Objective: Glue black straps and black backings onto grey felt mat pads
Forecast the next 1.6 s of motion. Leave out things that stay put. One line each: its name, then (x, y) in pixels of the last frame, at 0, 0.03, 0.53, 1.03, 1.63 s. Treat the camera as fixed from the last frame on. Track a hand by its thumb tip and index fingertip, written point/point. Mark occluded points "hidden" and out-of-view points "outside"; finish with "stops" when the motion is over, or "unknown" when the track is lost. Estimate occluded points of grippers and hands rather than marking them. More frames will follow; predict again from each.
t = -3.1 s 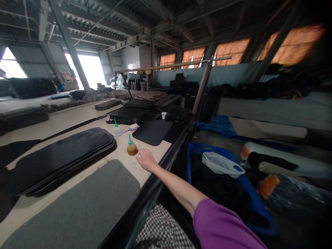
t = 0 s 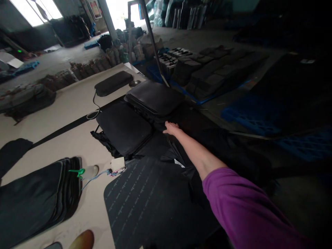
bundle of black straps: (165, 127) (165, 127) (163, 116) (155, 149) outside
left hand: (116, 214)/(112, 192) (117, 214)/(114, 192) (122, 210)/(120, 190) (134, 241)/(140, 227) outside
right hand: (163, 130)/(165, 126) (163, 131)/(165, 127) (159, 117)/(162, 117) (155, 148)/(152, 144) outside

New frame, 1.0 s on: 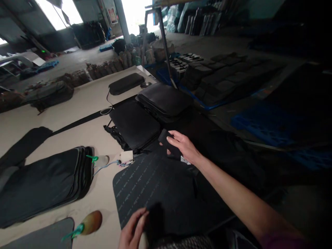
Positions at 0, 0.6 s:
bundle of black straps: (167, 140) outside
left hand: (144, 216)/(148, 209) outside/(99, 242)
right hand: (168, 139)/(164, 137) outside

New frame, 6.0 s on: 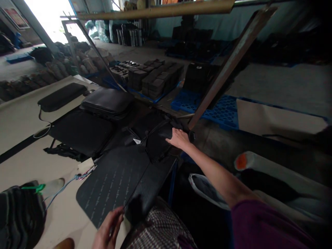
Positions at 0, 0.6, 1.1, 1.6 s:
wide black fabric strip: (163, 137) (170, 136) (181, 148) outside
left hand: (125, 213)/(126, 206) (160, 144)/(158, 134) (155, 165)/(155, 159) outside/(139, 248)
right hand: (167, 139)/(173, 130) (177, 143)/(177, 137) (196, 157)/(188, 154) outside

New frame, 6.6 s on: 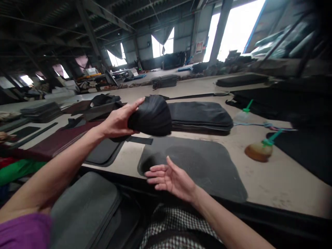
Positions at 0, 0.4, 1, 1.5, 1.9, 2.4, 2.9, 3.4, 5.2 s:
bundle of black straps: (151, 116) (156, 183) (128, 173) (127, 146) (128, 147) (134, 146) (134, 145) (127, 144) (125, 143)
black strap: (140, 140) (140, 140) (140, 140) (140, 140) (140, 140) (140, 140) (140, 140) (140, 140) (112, 98)
left hand: (138, 128)/(141, 97) (132, 166)/(147, 167) (123, 162)/(130, 163) (124, 138)/(133, 137) (121, 139)/(130, 134) (136, 139)/(138, 132) (143, 145)/(145, 141) (134, 146)/(137, 141) (117, 96)/(110, 108)
right hand: (170, 159)/(157, 171) (157, 156)/(150, 174) (130, 179)/(129, 173) (123, 146)/(125, 148) (122, 165)/(122, 163) (137, 169)/(136, 174) (148, 168)/(145, 172) (186, 171)/(180, 169) (239, 199)/(231, 191)

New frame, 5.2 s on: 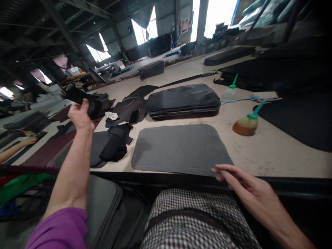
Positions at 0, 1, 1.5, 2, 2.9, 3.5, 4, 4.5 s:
black strap: (80, 99) (203, 180) (220, 178) (212, 168) (198, 148) (196, 148) (195, 149) (193, 148)
left hand: (90, 96)/(87, 109) (198, 156)/(200, 159) (216, 157)/(221, 158) (205, 148)/(201, 152) (190, 127)/(187, 127) (191, 131)/(191, 129) (192, 134)/(190, 130) (187, 126)/(186, 126)
right hand: (223, 175)/(217, 169) (217, 176)/(195, 179) (221, 181)/(214, 186) (213, 170)/(208, 167) (208, 158)/(206, 158) (205, 164)/(207, 164) (203, 169)/(202, 166) (203, 174)/(199, 171)

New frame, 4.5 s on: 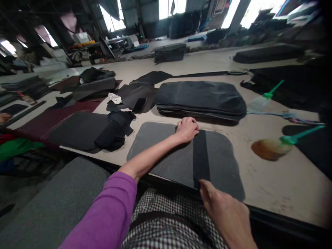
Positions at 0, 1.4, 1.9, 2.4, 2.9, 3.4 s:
black strap: hidden (170, 170) (157, 145) stops
left hand: (199, 131)/(198, 130) (156, 152)/(160, 152) (161, 121)/(161, 122) (163, 124)/(164, 122) (162, 123)/(163, 126) (161, 129)/(163, 126)
right hand: (205, 190)/(201, 185) (170, 174)/(167, 178) (159, 157)/(159, 154) (154, 157)/(156, 155) (153, 158)/(156, 157) (150, 165)/(150, 164)

